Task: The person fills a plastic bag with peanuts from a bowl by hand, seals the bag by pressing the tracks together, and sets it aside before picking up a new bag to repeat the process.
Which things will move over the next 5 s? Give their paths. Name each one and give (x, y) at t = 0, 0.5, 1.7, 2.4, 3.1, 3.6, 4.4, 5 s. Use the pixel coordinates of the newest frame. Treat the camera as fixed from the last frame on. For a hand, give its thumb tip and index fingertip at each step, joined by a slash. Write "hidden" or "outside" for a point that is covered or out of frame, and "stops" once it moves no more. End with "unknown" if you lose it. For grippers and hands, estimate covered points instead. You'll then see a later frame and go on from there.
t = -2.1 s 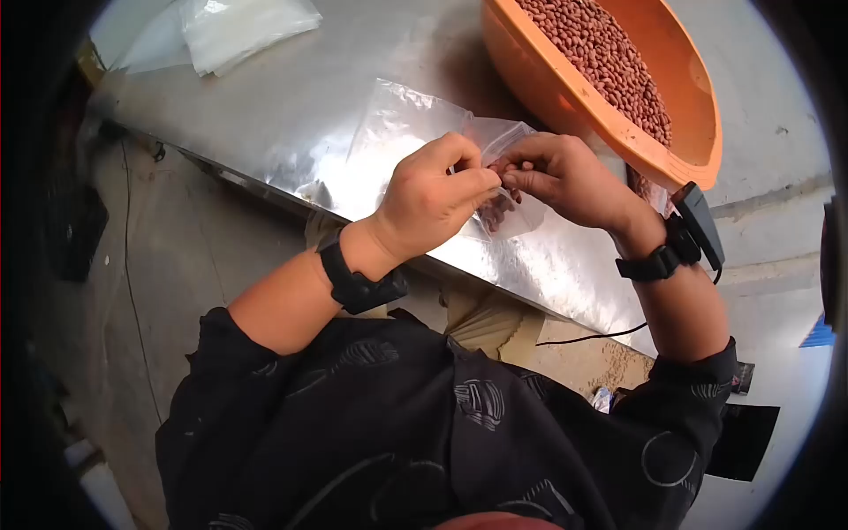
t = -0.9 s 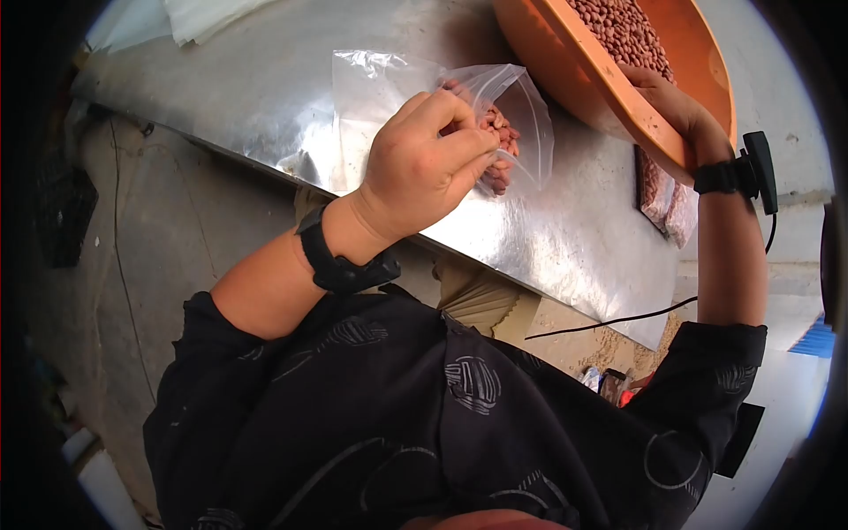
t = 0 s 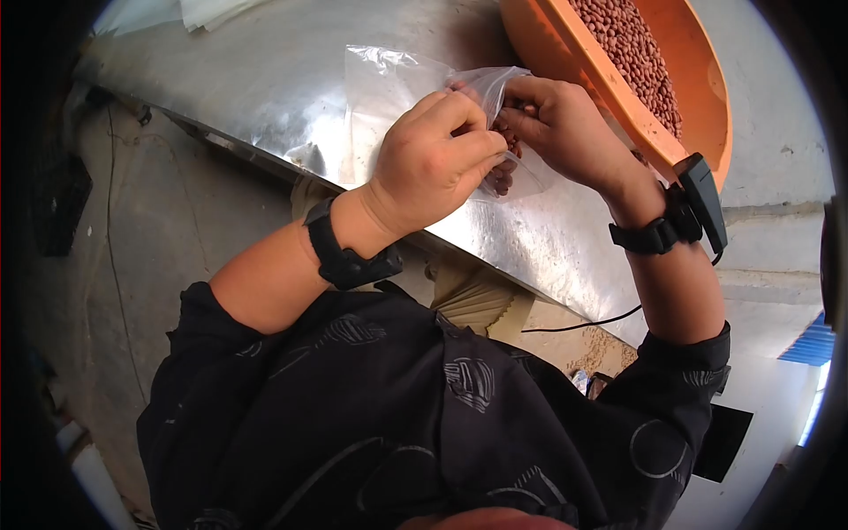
clear zip bag with peanuts: (431, 95) (436, 98) (439, 96) (444, 101) (438, 104) (437, 110) (484, 129) (457, 147)
right hand: (502, 120)/(498, 110) (649, 43)/(639, 25) (665, 65)/(659, 56) (548, 88)/(547, 83) (629, 110)/(615, 102) (653, 74)/(653, 66) (565, 111)/(556, 99) (520, 149)/(536, 129)

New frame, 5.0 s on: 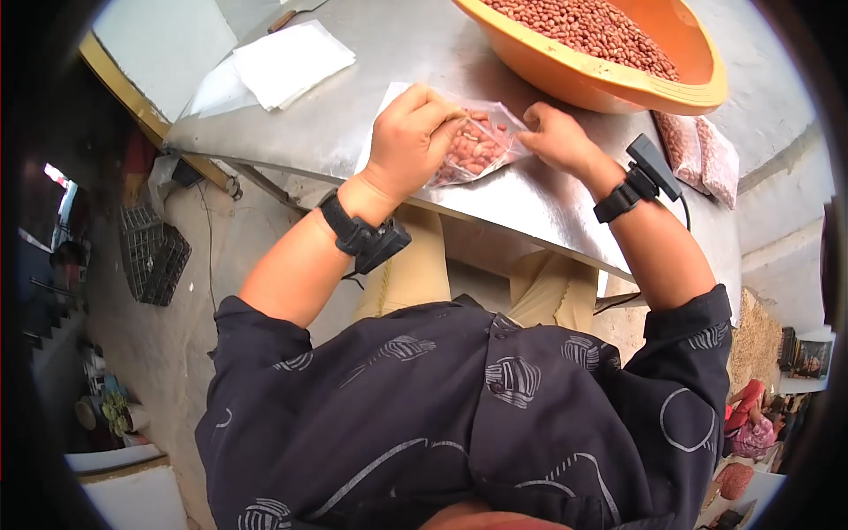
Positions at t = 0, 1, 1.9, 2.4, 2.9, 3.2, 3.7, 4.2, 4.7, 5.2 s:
clear zip bag with peanuts: (457, 143) (453, 102) (433, 126) (428, 132) (441, 138) (440, 137) (439, 138) (442, 133) (443, 127) (435, 129)
left hand: (459, 121)/(461, 112) (469, 66)/(469, 58) (493, 133)/(489, 121) (494, 139)/(491, 127) (519, 140)/(521, 131) (514, 141)/(513, 130) (511, 151)/(512, 139) (491, 151)/(490, 141) stops
right hand: (516, 137)/(530, 120) (546, 93)/(538, 73) (580, 73)/(566, 63) (584, 65)/(582, 62) (591, 26)/(578, 20) (531, 137)/(538, 144) (508, 127)/(500, 125) (589, 33)/(583, 21) (572, 41)/(548, 14) (542, 58)/(534, 55)

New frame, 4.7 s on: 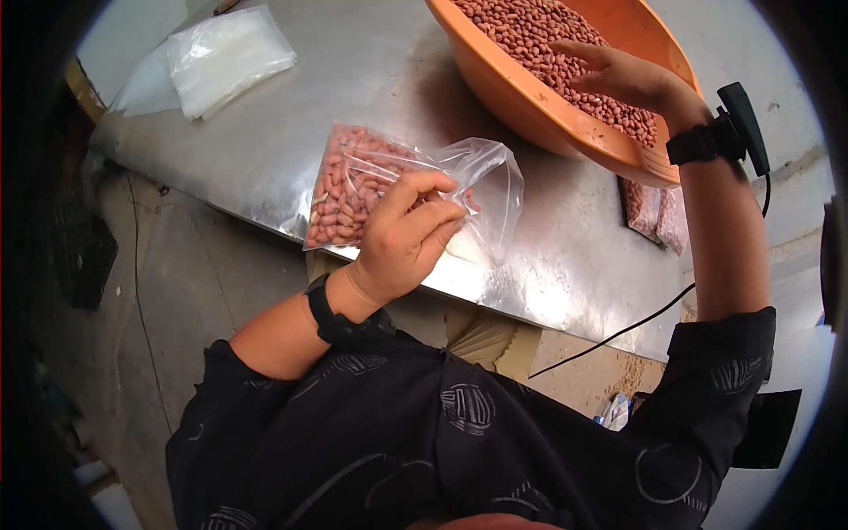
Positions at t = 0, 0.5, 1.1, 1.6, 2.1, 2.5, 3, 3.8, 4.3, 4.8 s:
clear zip bag with peanuts: (398, 183) (387, 182) (390, 192) (382, 193) (389, 193) stops
right hand: (573, 84)/(550, 44) (527, 92)/(515, 83) (568, 89)/(554, 74) (461, 190)/(464, 194) (496, 143)/(483, 134) (578, 117)/(564, 112) (577, 103)/(574, 100) (457, 167)/(453, 172) (548, 80)/(537, 73) (590, 120)/(584, 125)

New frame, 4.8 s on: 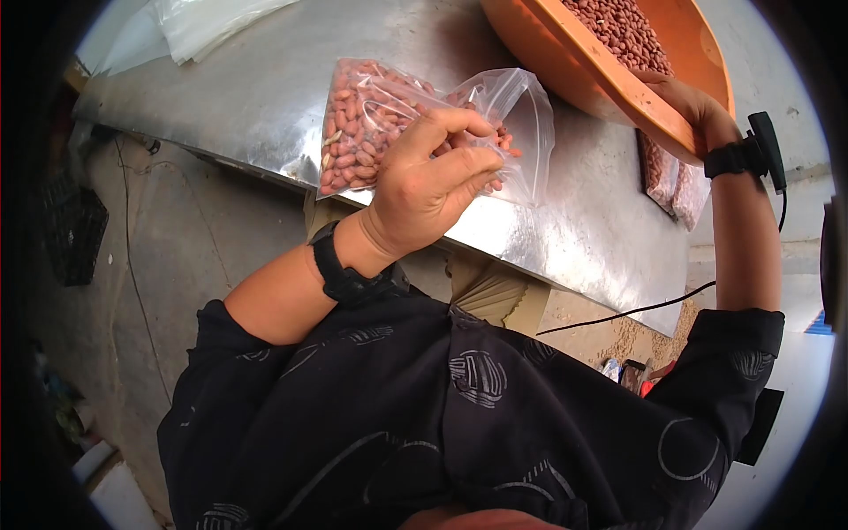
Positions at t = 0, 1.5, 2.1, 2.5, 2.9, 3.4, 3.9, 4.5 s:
clear zip bag with peanuts: (419, 127) (408, 123) (365, 132) (357, 137) (404, 124) (405, 116) stops
left hand: (487, 171)/(494, 160) (487, 168)/(491, 158) (482, 156)/(493, 147) (461, 145)/(470, 139) (461, 157)/(468, 148) (462, 154)/(468, 141) (482, 162)/(488, 150) (480, 171)/(487, 161)
right hand: (626, 81)/(617, 85) (486, 112)/(480, 119) (650, 72)/(638, 62) (611, 61)/(602, 54) (559, 82)/(550, 82) (613, 25)/(612, 22) (489, 117)/(490, 124) (542, 101)/(531, 96)

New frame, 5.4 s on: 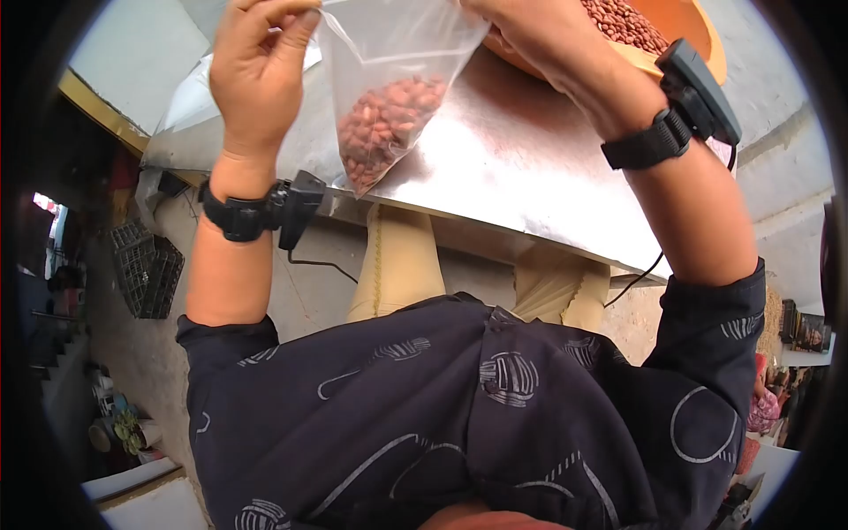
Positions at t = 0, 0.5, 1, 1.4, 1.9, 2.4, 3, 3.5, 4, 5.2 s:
clear zip bag with peanuts: (395, 86) (357, 63) (398, 101) (398, 101) (398, 101) (398, 101) (412, 103) (432, 122) (434, 120) (437, 127)
left hand: (304, 16)/(308, 2) outside (404, 76)/(419, 46) (450, 189)/(455, 175) (445, 176)/(440, 172) (480, 90)/(428, 64) (458, 85)/(446, 103) (480, 134)/(476, 149) (469, 116)/(469, 130) (456, 136)/(459, 141)
right hand: outside/(477, 14) outside (541, 122)/(533, 91) (630, 221)/(630, 207) (676, 183)/(676, 165) (619, 40)/(613, 26) (571, 48)/(560, 42) (568, 51)/(560, 56) outside (556, 31)/(541, 17)

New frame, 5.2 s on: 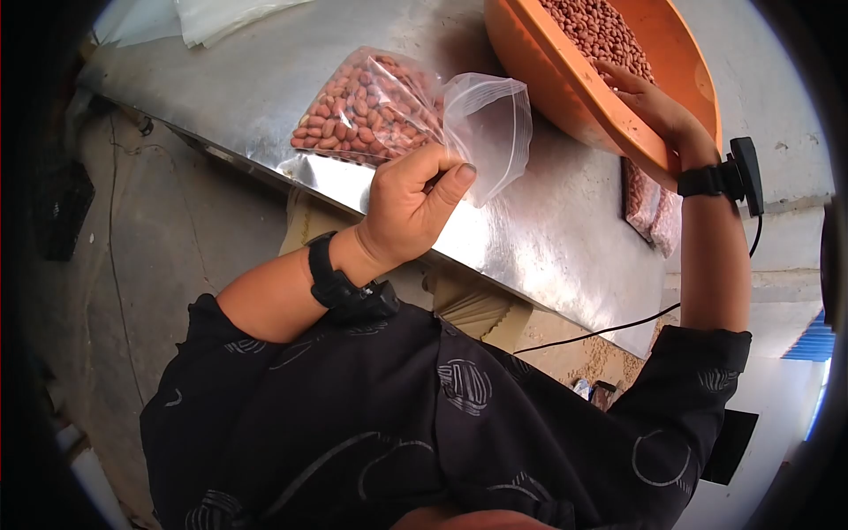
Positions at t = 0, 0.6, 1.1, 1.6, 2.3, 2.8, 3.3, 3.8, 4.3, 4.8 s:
clear zip bag with peanuts: (408, 119) (412, 117) (412, 116) (404, 117) (409, 118) (409, 118) (405, 115) (404, 114) (402, 104) (402, 95)
left hand: (468, 172)/(463, 174) (467, 174)/(463, 173) (472, 177)/(465, 178) (473, 175)/(465, 177) (473, 174)/(465, 175) (471, 173)/(464, 177) (470, 172)/(463, 177) (465, 169)/(463, 174) (419, 113)/(429, 141) (425, 119)/(429, 144)
right hand: (599, 85)/(585, 61) (588, 98)/(578, 96) (531, 106)/(521, 91) (474, 111)/(470, 114) (615, 113)/(591, 96) (602, 98)/(595, 96) (488, 130)/(484, 128) (490, 106)/(492, 101) (412, 249)/(412, 204) (416, 231)/(421, 208)

